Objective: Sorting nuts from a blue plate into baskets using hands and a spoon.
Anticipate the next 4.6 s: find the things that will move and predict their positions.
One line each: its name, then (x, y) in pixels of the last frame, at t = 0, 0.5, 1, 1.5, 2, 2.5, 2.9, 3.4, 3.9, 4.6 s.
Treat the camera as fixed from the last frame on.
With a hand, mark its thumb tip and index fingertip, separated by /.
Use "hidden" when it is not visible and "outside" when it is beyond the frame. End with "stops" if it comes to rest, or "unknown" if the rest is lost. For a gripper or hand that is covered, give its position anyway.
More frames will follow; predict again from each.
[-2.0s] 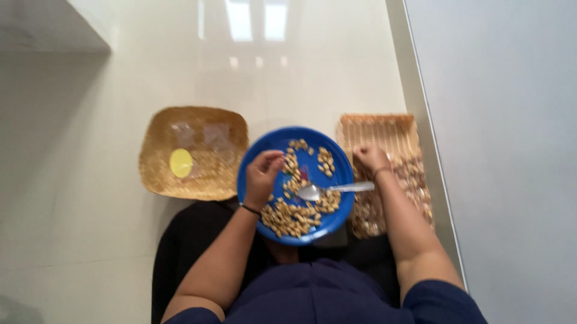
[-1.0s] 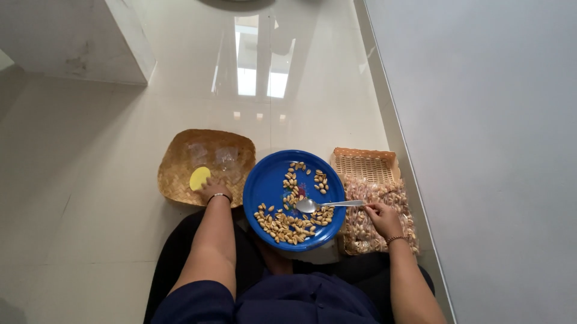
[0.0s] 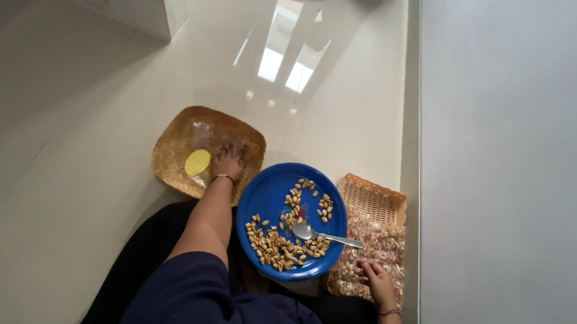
small clear plastic bag: (234, 148) (236, 153) (226, 163) (218, 156) (211, 154) (215, 151) (210, 150) (210, 147) (312, 229) (318, 232)
small clear plastic bag: hidden hidden (227, 167) (221, 165) (217, 167) (221, 168) (218, 169) (219, 183) stops
left hand: (242, 161)/(244, 143) (231, 157)/(235, 158) (215, 154)/(214, 152) (213, 152)/(214, 151) (209, 156)/(188, 138) (208, 155)/(207, 149) (209, 156)/(208, 150) (211, 147)/(214, 144) (306, 222)/(314, 213) (306, 233)/(305, 230)
right hand: (363, 262)/(356, 262) (363, 261)/(356, 260) (363, 260)/(359, 256) (360, 262)/(356, 258) (359, 261)/(356, 258) (370, 278)/(366, 273) (362, 281)/(358, 276) (372, 276)/(368, 271) (318, 233)/(311, 237) (333, 233)/(332, 229)

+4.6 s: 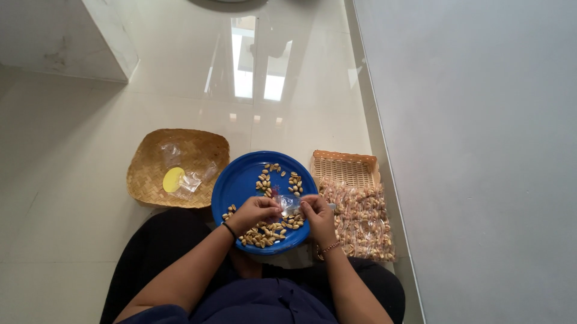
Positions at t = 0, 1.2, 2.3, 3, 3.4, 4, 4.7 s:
small clear plastic bag: (288, 203) (286, 218) (285, 218) (282, 215) (285, 218) (280, 218) (242, 189)
left hand: (281, 210)/(281, 208) (289, 211)/(288, 218) (283, 219)/(283, 225) (278, 217)/(275, 226) (282, 225)/(276, 228) (284, 225)/(284, 216) (253, 184)/(246, 185)
right hand: (303, 202)/(301, 198) (287, 215)/(284, 219) (286, 221)/(287, 215) (286, 221)/(280, 218) (289, 220)/(283, 217) (283, 225)/(278, 221) (330, 203)/(331, 205)

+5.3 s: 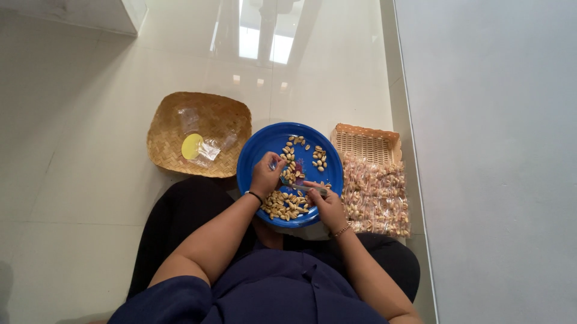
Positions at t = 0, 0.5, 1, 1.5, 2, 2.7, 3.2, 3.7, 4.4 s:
metal spoon: (302, 187) (350, 190) (312, 190) (336, 178) (347, 175) (317, 173) (323, 174) (319, 179) (342, 182)
small clear plastic bag: (274, 166) (276, 165) (282, 169) (281, 163) (286, 169) (294, 179) (295, 177) (295, 179) (292, 175)
left hand: (286, 160)/(280, 161) (287, 161)/(281, 160) (292, 164)/(287, 164) (288, 159)/(281, 160) (298, 170)/(290, 167) (300, 181)/(294, 177) (303, 183)/(296, 174) (301, 181)/(299, 176) (304, 182)/(293, 170)
right hand: (310, 189)/(305, 183) (368, 181)/(363, 185) (323, 185)/(316, 187) (360, 180)/(353, 179) (374, 170)/(365, 172) (330, 165)/(324, 168) (332, 172)/(326, 171) (327, 180)/(323, 179) (357, 177)/(351, 180)

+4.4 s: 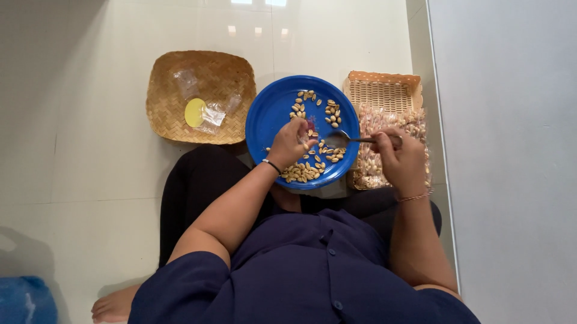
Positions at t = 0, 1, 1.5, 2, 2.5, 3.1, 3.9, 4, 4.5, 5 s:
metal spoon: (361, 140) (359, 146) (364, 136) (348, 140) (339, 145) (365, 147) (375, 133) (370, 133) (338, 142) (354, 134)
left hand: (318, 142)/(305, 130) (311, 127)/(299, 120) (311, 138)/(317, 122) (318, 141)/(318, 119) (320, 143)/(321, 120) (319, 138)/(315, 117) (315, 137)/(312, 109) stops
right hand: (379, 134)/(371, 137) (381, 146)/(375, 144) (387, 129)/(378, 133) (369, 140)/(359, 140) (350, 148)/(343, 146) (380, 140)/(373, 142) (403, 128)/(394, 130) (399, 126)/(390, 128) (355, 146)/(349, 143) (378, 134)/(369, 135)

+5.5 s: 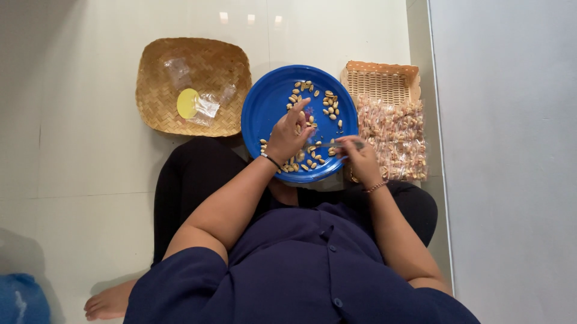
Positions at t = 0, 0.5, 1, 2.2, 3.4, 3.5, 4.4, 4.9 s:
metal spoon: (329, 145) (366, 127) (345, 126) (350, 146) (401, 152) stops
small clear plastic bag: (302, 125) (301, 124) (304, 124) (306, 136) (312, 138) stops
left hand: (311, 128)/(308, 99) (310, 127)/(307, 98) (311, 129)/(306, 97) (312, 139)/(320, 114) (314, 145)/(323, 116) (314, 145)/(324, 117) (324, 141)/(326, 125) (324, 145)/(327, 136)
right hand: (346, 140)/(338, 140) (400, 124)/(390, 124) (374, 131)/(367, 127) (368, 139)/(374, 128) (312, 140)/(310, 137) (311, 140)/(311, 138) (324, 138)/(325, 137) (321, 140)/(325, 139)

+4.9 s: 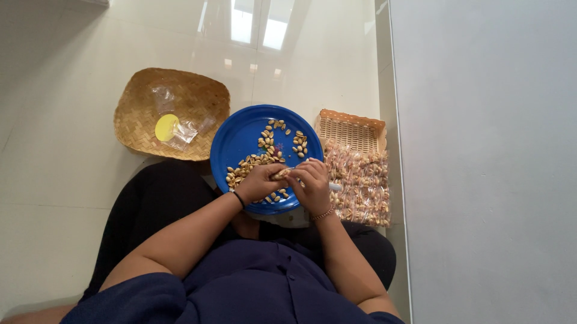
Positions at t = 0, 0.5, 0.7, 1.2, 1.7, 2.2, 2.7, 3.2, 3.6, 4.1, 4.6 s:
small clear plastic bag: (282, 174) (280, 176) (280, 177) (286, 168) (287, 170) (285, 171) (278, 177) (279, 177) (279, 176) (280, 175) (260, 156)
left hand: (290, 181)/(292, 173) (287, 179)/(292, 177) (285, 182)/(288, 177) (291, 177)/(292, 167) (285, 172)/(289, 167) (286, 183)/(292, 167) (289, 183)/(294, 172) (285, 185)/(292, 177) (284, 188)/(286, 180) (284, 183)/(283, 178) (270, 155)/(261, 154)
right hand: (285, 175)/(289, 174) (281, 179)/(283, 176) (281, 179)/(280, 176) (295, 170)/(293, 164) (295, 174)/(292, 167) (298, 174)/(291, 164) (282, 178)/(279, 171) (273, 188)/(275, 172) (273, 188)/(275, 164) (282, 180)/(278, 168) (327, 185)/(334, 187)

